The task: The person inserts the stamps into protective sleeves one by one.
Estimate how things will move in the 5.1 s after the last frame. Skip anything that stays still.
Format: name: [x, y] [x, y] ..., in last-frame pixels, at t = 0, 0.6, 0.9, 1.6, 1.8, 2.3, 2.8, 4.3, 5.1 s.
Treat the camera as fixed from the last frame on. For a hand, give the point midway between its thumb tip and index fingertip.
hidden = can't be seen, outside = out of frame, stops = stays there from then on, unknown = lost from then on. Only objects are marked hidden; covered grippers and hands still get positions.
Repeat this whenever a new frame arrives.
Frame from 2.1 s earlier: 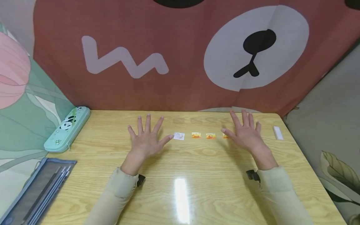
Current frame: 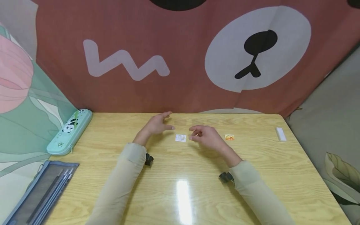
white postage stamp: [181, 138] [181, 138] [181, 138] [181, 138] [181, 139] [181, 135] [181, 138] [197, 128] [208, 125]
left hand: [175, 119] [179, 121] [180, 122] [182, 121] [182, 122] [182, 122] [182, 122] [180, 121] [184, 124]
right hand: [191, 134] [185, 139] [184, 141] [184, 140] [184, 139] [186, 137] [187, 139] [199, 129] [209, 123]

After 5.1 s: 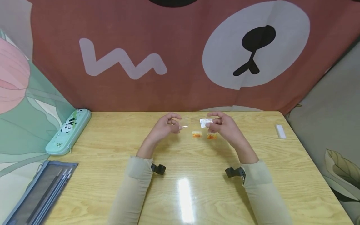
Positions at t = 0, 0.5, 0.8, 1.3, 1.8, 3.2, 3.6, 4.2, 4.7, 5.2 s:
white postage stamp: [206, 123] [208, 121] [205, 123] [204, 122] [202, 123] [202, 121] [202, 121] [200, 124] stops
left hand: [182, 123] [186, 124] [190, 124] [192, 124] [191, 124] [190, 121] stops

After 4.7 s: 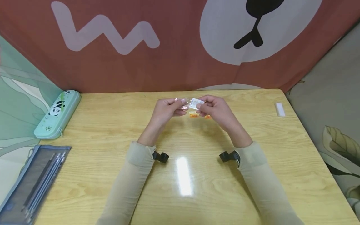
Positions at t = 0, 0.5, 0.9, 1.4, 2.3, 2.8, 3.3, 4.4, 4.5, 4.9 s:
left hand: [187, 101] [188, 102] [187, 101] [188, 104] [190, 106] [192, 107] [192, 108] [190, 106] [190, 106] [189, 103]

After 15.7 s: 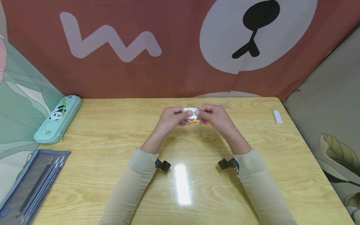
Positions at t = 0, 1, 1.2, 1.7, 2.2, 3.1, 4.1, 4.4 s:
white postage stamp: [191, 113] [192, 109] [190, 109] [182, 107] [175, 108] [174, 115] stops
clear plastic stamp sleeve: [190, 113] [191, 109] [189, 109] [182, 107] [175, 108] [174, 115] stops
left hand: [193, 114] [193, 104] [195, 109] [185, 108] [177, 109] [177, 115] [182, 109] [187, 105]
right hand: [197, 113] [197, 110] [197, 110] [197, 105] [202, 108] [201, 122] [197, 122] [197, 122]

